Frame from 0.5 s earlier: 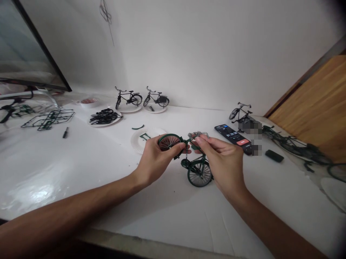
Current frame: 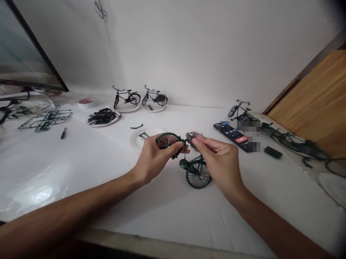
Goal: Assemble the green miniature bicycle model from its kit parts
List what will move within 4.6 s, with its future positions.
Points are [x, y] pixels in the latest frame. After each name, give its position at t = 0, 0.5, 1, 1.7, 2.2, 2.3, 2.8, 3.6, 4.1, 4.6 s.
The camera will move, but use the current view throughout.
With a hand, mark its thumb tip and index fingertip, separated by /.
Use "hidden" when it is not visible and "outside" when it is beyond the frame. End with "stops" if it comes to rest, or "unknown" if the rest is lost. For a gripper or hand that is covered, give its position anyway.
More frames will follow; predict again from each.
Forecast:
green miniature bicycle: [187, 157] [183, 153] [190, 188] [187, 187] [182, 192] [184, 192] [181, 196] [175, 194] [190, 171] [189, 170]
tiny dark handlebar grip: hidden hidden hidden hidden [185, 145] [186, 146] [193, 152] [192, 153] hidden hidden
left hand: [184, 141]/[185, 148] [181, 136]/[180, 143] [153, 114]/[162, 121] [164, 137]/[166, 136] [184, 142]/[186, 142] [185, 143]/[186, 144] [190, 155]/[193, 152] [188, 156]/[190, 155] [148, 133]/[151, 135] [149, 141]/[151, 144]
right hand: [193, 140]/[193, 133] [194, 139]/[190, 134] [198, 149]/[197, 154] [197, 145]/[192, 149] [198, 151]/[190, 150] [198, 152]/[191, 151] [197, 155]/[191, 156] [193, 161]/[190, 159] [207, 138]/[204, 136] [204, 140]/[201, 137]

